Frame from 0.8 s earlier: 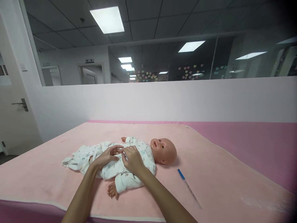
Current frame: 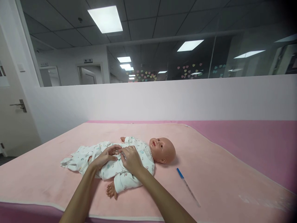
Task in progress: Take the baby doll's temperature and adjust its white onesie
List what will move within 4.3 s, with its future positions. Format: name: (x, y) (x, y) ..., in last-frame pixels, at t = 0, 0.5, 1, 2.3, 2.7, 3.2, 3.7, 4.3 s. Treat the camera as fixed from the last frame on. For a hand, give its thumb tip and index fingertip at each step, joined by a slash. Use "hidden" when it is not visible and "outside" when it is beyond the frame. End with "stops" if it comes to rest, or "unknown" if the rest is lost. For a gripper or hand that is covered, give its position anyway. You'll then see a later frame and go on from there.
thermometer with blue cap: (187, 185) (187, 185) (187, 185) (187, 185) (187, 185) (190, 140) (147, 121) (140, 129)
left hand: (118, 159)/(122, 148) (118, 156)/(122, 147) (119, 155)/(121, 147) (121, 157)/(122, 149) (120, 155)/(121, 150) stops
right hand: (122, 154)/(120, 153) (121, 158)/(119, 153) (121, 158)/(118, 154) (137, 160)/(134, 160) (191, 187)/(192, 190) (200, 142)/(198, 142) (151, 111)/(154, 118) (141, 112)/(148, 123)

